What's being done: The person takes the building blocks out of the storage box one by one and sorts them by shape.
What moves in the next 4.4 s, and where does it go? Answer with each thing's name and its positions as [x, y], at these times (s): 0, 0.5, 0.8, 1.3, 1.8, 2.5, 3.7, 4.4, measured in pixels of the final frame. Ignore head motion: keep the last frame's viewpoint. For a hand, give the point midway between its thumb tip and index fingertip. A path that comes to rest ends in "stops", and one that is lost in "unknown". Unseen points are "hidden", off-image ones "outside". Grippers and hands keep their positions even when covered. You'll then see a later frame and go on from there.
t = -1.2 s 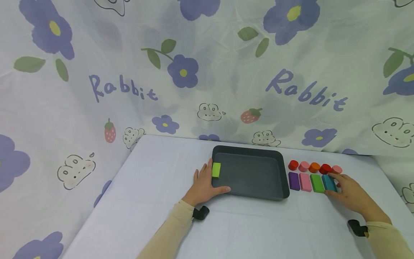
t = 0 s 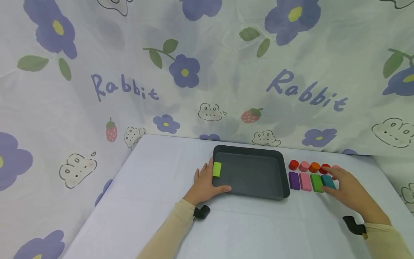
right hand: [317, 182] [302, 176] [291, 175] [277, 170] [259, 169] [238, 167] [217, 159] [209, 168]

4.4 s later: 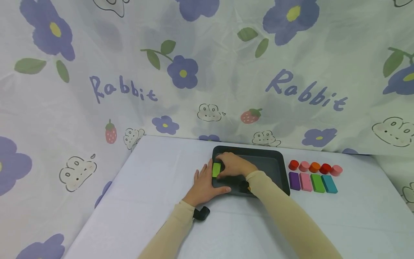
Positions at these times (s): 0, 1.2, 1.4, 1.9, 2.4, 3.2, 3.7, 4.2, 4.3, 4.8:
lime green rectangular block: [216, 170] [222, 164] [225, 162] [232, 161] [242, 164] [269, 168] [285, 171] [303, 175] [306, 176] [322, 179]
right hand: [209, 169] [213, 166] [217, 164] [225, 163] [235, 165] [262, 170] [280, 173] [297, 176] [300, 177] [317, 181]

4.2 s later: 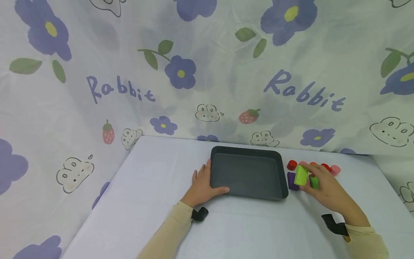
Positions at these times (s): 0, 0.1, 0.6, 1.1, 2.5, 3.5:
lime green rectangular block: [301, 176] [304, 177] [320, 179] [335, 181] [340, 186] [340, 186]
right hand: [295, 177] [299, 178] [315, 181] [331, 183] [336, 189] [338, 188]

